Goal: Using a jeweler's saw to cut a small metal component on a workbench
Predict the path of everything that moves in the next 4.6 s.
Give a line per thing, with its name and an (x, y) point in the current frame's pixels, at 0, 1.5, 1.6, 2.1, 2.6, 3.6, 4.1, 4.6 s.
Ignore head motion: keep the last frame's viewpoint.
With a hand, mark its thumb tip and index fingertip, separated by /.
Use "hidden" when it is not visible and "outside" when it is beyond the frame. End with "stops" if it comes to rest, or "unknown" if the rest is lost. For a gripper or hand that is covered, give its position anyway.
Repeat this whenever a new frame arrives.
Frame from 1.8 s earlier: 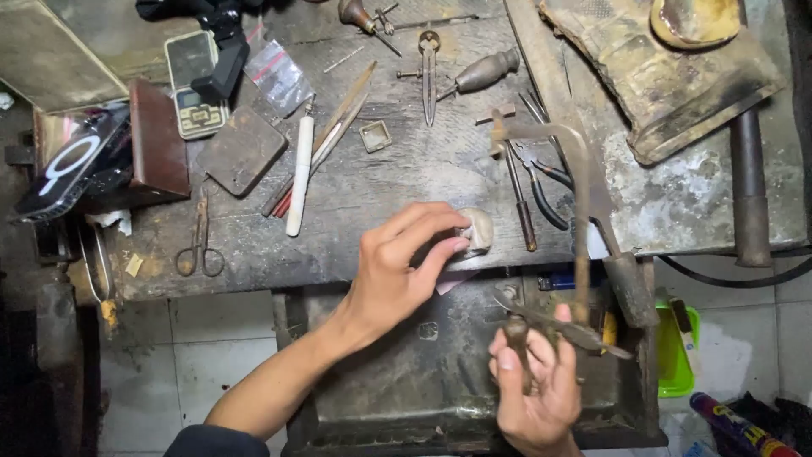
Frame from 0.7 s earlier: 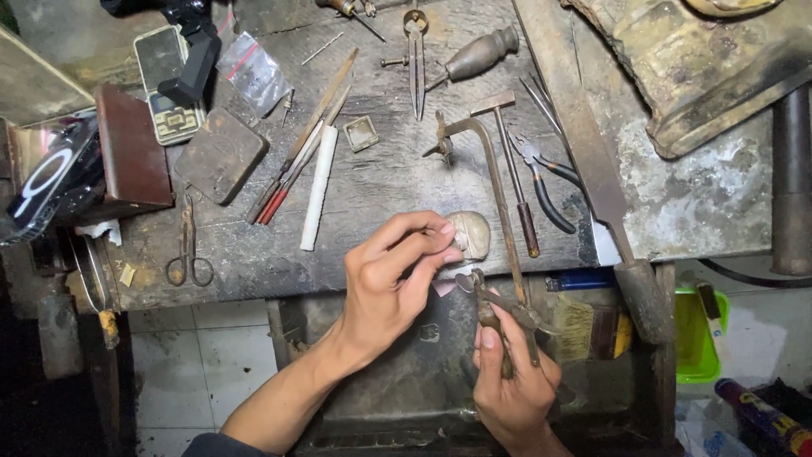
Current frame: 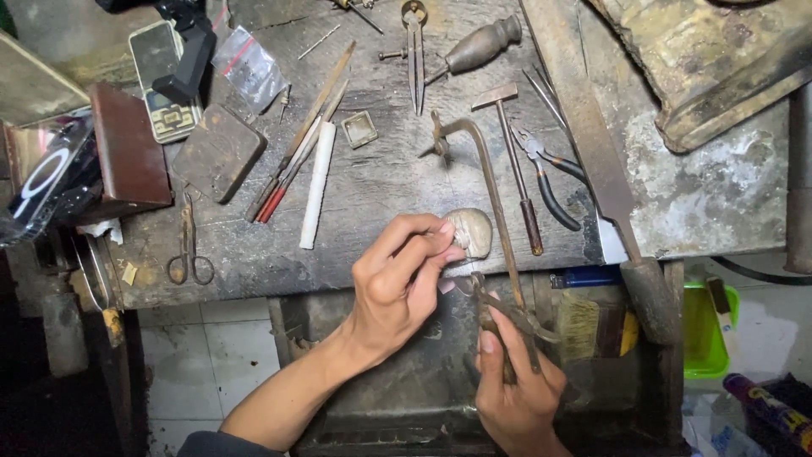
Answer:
jeweler's saw with wooden handle: (507, 248) (528, 299) (517, 268) (512, 259) (518, 283) (545, 269) (514, 261) (521, 293)
right hand: (488, 335)/(491, 315) (514, 375)/(512, 357) (495, 346)/(499, 318) (491, 339)/(495, 312) (490, 363)/(496, 333) (517, 354)/(520, 330) (494, 339)/(499, 311) (507, 367)/(511, 347)

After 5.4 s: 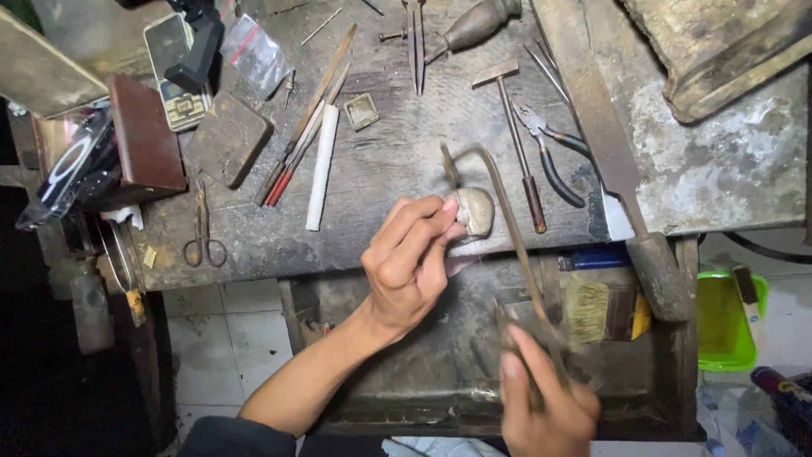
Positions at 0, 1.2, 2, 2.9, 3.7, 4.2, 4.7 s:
jeweler's saw with wooden handle: (530, 279) (531, 275) (530, 282) (517, 250) (517, 253) (519, 286) (532, 291)
right hand: (514, 355)/(514, 333) (510, 349)/(511, 327) (513, 353)/(512, 335) (497, 324)/(501, 298) (494, 333)/(498, 304) (497, 354)/(502, 332) (509, 359)/(509, 339)

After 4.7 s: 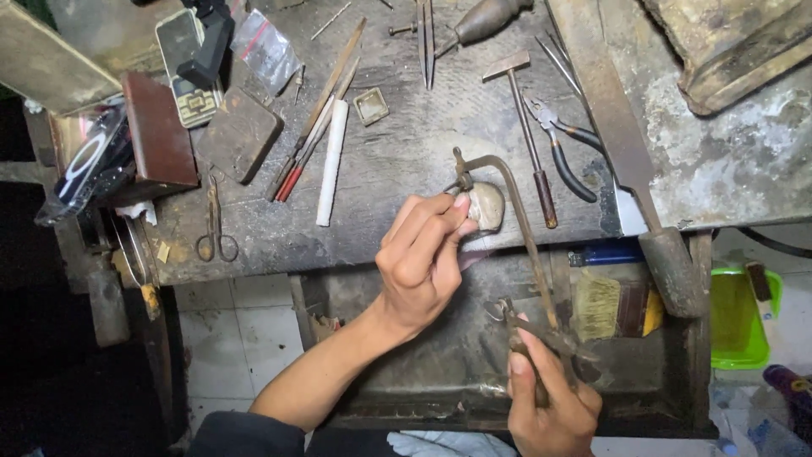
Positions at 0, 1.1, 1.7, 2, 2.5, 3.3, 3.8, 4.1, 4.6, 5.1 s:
jeweler's saw with wooden handle: (543, 287) (533, 289) (528, 247) (531, 270) (616, 265) (610, 163) (623, 172) (650, 181) stops
small silver ring: (472, 211) (473, 215) (474, 210) (475, 212) (473, 213) (431, 226) (462, 270) stops
left hand: (466, 215)/(468, 211) (464, 216)/(466, 219) (465, 213)/(467, 214) (465, 214)/(467, 214) (465, 217)/(464, 216) (424, 225)/(433, 214) (447, 275)/(456, 259) (454, 276)/(456, 249) (458, 277)/(451, 238) (461, 276)/(453, 243)
right hand: (520, 355)/(520, 335) (509, 359)/(511, 336) (502, 328)/(508, 301) (505, 339)/(512, 314) (542, 355)/(549, 335) (492, 283)/(538, 235) (478, 280)/(527, 242) (488, 277)/(541, 239) stops

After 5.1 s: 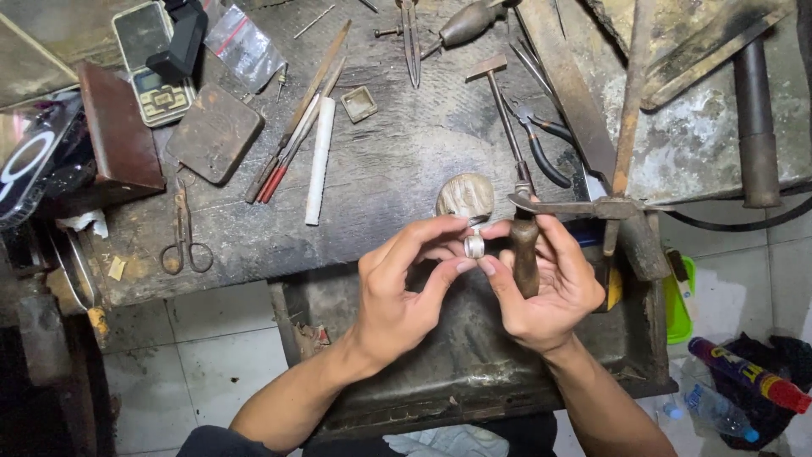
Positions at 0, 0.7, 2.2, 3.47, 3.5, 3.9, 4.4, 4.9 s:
jeweler's saw with wooden handle: (624, 155) (577, 166) (421, 222) (641, 150) (639, 149) (610, 170) (621, 162) (509, 225)
small silver ring: (473, 246) (400, 227) (400, 227) (468, 194) (468, 193) (464, 192) (464, 192) (468, 197)
white wax candle stick: (320, 161) (320, 161) (249, 163) (254, 168) stops
left hand: (468, 257)/(461, 225) (344, 203)/(310, 178) (256, 204)/(231, 182) (471, 202)/(472, 184) (470, 200)/(471, 183) (468, 203)/(466, 180) (466, 208)/(461, 180) (461, 204)/(465, 192)
right hand: (487, 256)/(536, 214) (472, 256)/(506, 234) (427, 289)/(438, 259) (518, 249)/(561, 222) (517, 249)/(560, 224) (503, 257)/(544, 236) (512, 279)/(558, 243) (500, 304)/(505, 278)

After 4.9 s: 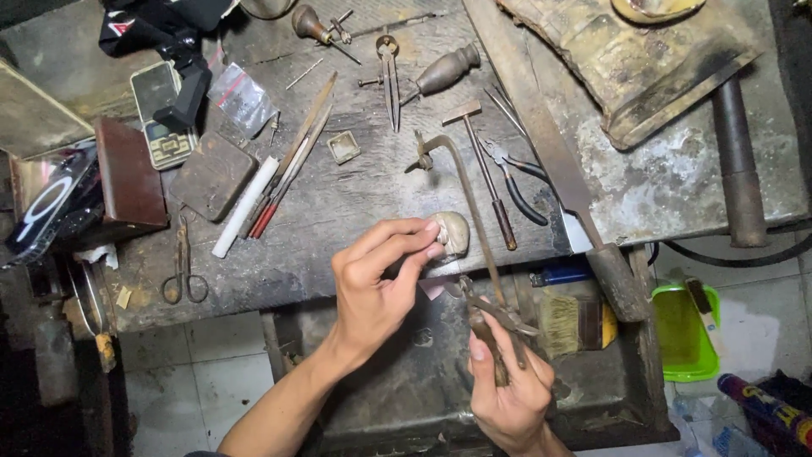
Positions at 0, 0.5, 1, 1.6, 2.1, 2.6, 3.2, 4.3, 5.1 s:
jeweler's saw with wooden handle: (488, 260) (489, 260) (487, 254) (489, 259) (525, 274) (569, 254) (529, 257) (489, 252) (507, 310)
right hand: (478, 341)/(484, 314) (485, 335)/(483, 314) (478, 332)/(478, 309) (474, 341)/(478, 314) (502, 344)/(505, 331) (521, 338)/(529, 320) (497, 336)/(511, 321) (472, 331)/(477, 306) (496, 373)/(493, 364)

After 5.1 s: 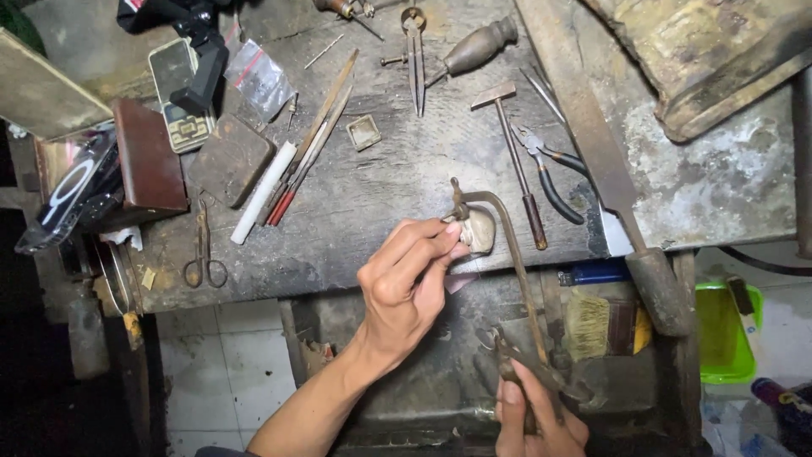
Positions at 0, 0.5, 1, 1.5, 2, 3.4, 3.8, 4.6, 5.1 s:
jeweler's saw with wooden handle: (530, 311) (513, 256) (522, 300) (527, 297) (513, 267) (527, 292) (528, 294) (626, 281) (666, 253)
small silver ring: (464, 236) (462, 238) (462, 239) (465, 240) (463, 238) (465, 237) (465, 238) (464, 237) (448, 232)
left hand: (456, 242)/(459, 234) (455, 241)/(459, 240) (452, 241)/(455, 247) (455, 243)/(460, 246) (458, 242)/(458, 246) (459, 240)/(459, 246) (458, 242)/(458, 249) (461, 244)/(458, 246) (441, 237)/(447, 221)
right hand: (515, 377)/(512, 366) (500, 342)/(503, 311) (520, 378)/(512, 354) (520, 371)/(520, 351) (503, 351)/(507, 321) (520, 371)/(522, 349) (520, 370)/(522, 347) (568, 375)/(568, 342) (560, 346)/(581, 301)

